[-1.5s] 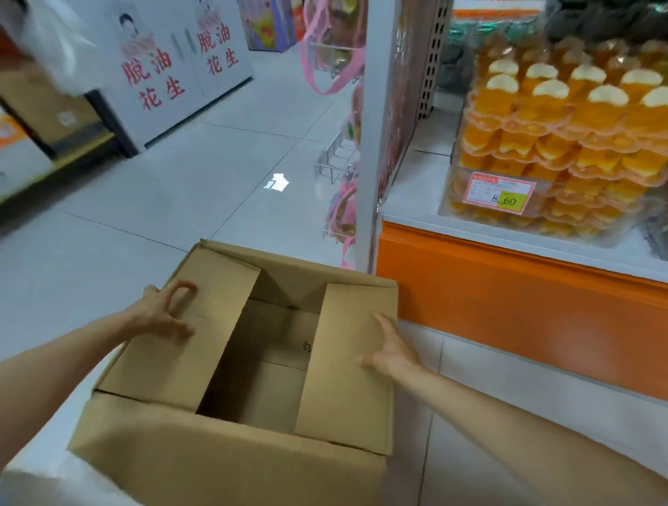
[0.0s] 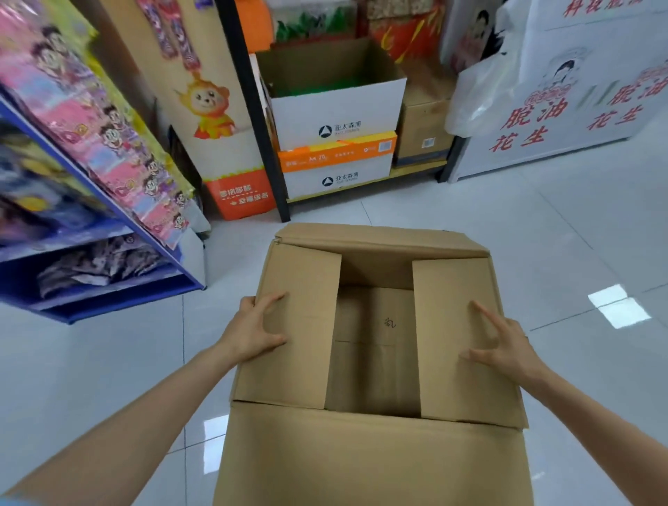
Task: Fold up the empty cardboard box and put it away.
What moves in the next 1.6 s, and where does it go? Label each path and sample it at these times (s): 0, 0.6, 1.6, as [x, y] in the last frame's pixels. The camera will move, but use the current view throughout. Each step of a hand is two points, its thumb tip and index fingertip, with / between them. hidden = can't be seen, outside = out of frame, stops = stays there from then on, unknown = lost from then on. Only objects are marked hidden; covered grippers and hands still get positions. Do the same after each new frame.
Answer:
open brown cardboard box: [376, 344] [301, 236] [263, 241]
left hand: [289, 334]/[283, 287] [242, 253]/[234, 227] [217, 252]/[207, 233]
right hand: [462, 354]/[471, 302] [359, 227]/[352, 198] [308, 222]/[300, 203]

